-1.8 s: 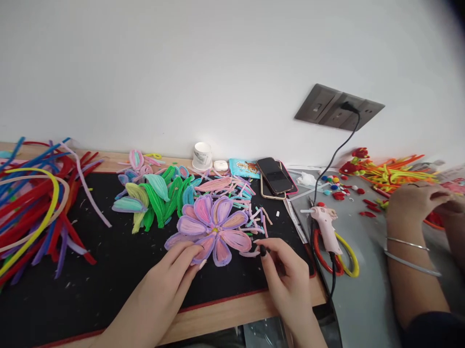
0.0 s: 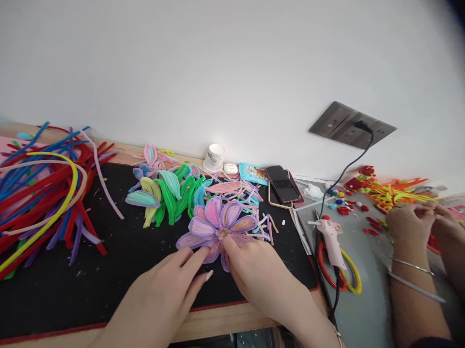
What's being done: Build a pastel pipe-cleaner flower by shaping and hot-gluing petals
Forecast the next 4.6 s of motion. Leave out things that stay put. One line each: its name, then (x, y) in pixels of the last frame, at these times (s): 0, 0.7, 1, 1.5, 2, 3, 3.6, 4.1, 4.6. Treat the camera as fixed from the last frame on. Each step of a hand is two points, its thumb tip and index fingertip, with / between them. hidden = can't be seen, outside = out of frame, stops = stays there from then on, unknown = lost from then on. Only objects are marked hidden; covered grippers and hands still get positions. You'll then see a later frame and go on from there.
purple and pink pipe-cleaner flower: (222, 233) (224, 233) (224, 233) (225, 234) (224, 235) (209, 236) stops
blue petal with purple edge: hidden hidden hidden hidden hidden hidden (132, 139) (180, 230) (181, 263)
right hand: (225, 251)/(222, 259) (244, 250)/(236, 256) (282, 244)/(266, 240) (263, 248)/(262, 237) (248, 236)/(253, 220) (272, 223)/(268, 214) (277, 218)/(275, 211) (193, 247)/(199, 255) (192, 263)/(203, 292)

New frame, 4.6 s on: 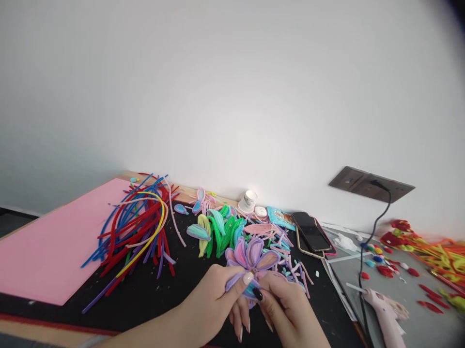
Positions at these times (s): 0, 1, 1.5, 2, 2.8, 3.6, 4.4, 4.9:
blue petal with purple edge: (247, 286) hidden hidden (218, 234) (248, 239) (247, 239) (242, 228) (243, 226)
pink hot glue gun: (385, 315) (382, 305) (389, 314) (420, 294) (305, 277) (305, 277) (354, 277) (403, 320)
right hand: (256, 287)/(262, 318) (363, 292)/(403, 314) (377, 316)/(392, 329) (389, 305)/(391, 314) (299, 290)/(288, 294) (300, 290)/(288, 289) (340, 291)/(344, 308) (398, 329)/(405, 340)

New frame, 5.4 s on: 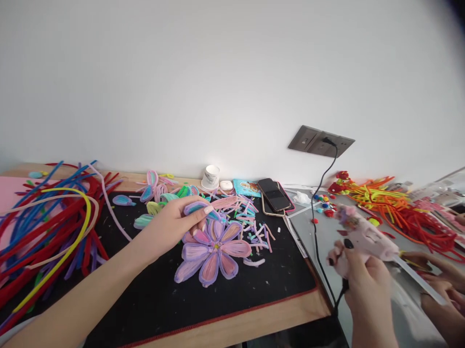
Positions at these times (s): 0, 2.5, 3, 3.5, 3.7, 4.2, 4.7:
blue petal with purple edge: (201, 210) (208, 217) (232, 223) (231, 223) (227, 225) (225, 220) (230, 231)
left hand: (213, 210)/(208, 216) (215, 212)/(205, 219) (235, 219)/(231, 222) (197, 198)/(196, 198) (188, 205)/(186, 207) (187, 218)/(190, 212) (183, 222)/(188, 215)

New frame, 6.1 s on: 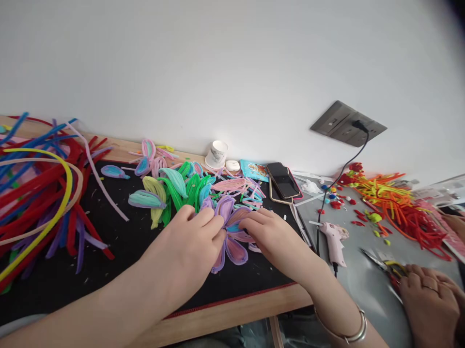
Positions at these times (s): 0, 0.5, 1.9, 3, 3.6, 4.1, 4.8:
left hand: (210, 241)/(219, 239) (224, 245)/(223, 241) (229, 220)/(226, 226) (173, 212)/(174, 215) (197, 231)/(190, 236) (197, 232)/(189, 237) (110, 180)/(110, 188)

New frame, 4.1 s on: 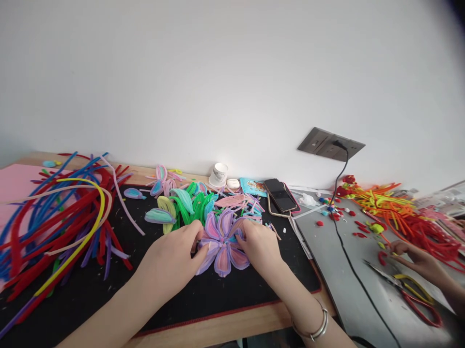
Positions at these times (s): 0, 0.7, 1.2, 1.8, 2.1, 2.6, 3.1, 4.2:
mint petal with purple edge: (159, 217) (159, 217) (160, 216) (196, 244) (213, 262) (223, 300) (284, 251) (262, 214)
left hand: (203, 242)/(197, 246) (139, 199)/(137, 206) (155, 217)/(163, 214) (199, 236)/(199, 235) (214, 253)/(222, 245) (175, 282)/(186, 263) (209, 238)/(198, 224) (205, 235)/(199, 222)
right hand: (242, 233)/(242, 233) (263, 231)/(269, 231) (279, 233)/(280, 239) (238, 257)/(238, 258) (220, 264)/(230, 283) (235, 306)/(239, 324) (279, 260)/(267, 251) (254, 222)/(246, 219)

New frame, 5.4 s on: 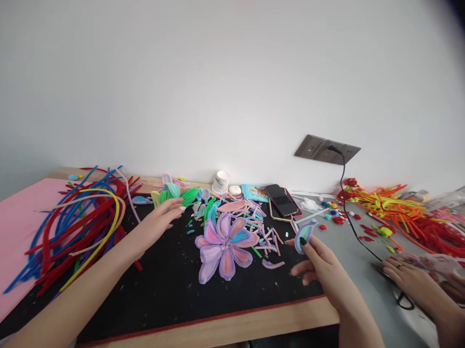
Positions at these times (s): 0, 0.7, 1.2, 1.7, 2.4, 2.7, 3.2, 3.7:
mint petal with purple edge: (304, 237) (273, 235) (270, 227) (290, 228) (245, 198) (207, 202) (208, 206) (209, 202)
left hand: (187, 205)/(186, 202) (207, 215)/(210, 215) (201, 216)/(207, 216) (208, 218)/(208, 212) (215, 201)/(216, 191) (213, 199)/(217, 204) (213, 205)/(207, 221) (204, 200)/(205, 210)
right hand: (299, 239)/(295, 236) (268, 241)/(261, 238) (264, 232)/(259, 229) (283, 233)/(277, 233) (242, 209)/(244, 214) (215, 214)/(227, 219) (219, 195)/(233, 204) (223, 194)/(233, 203)

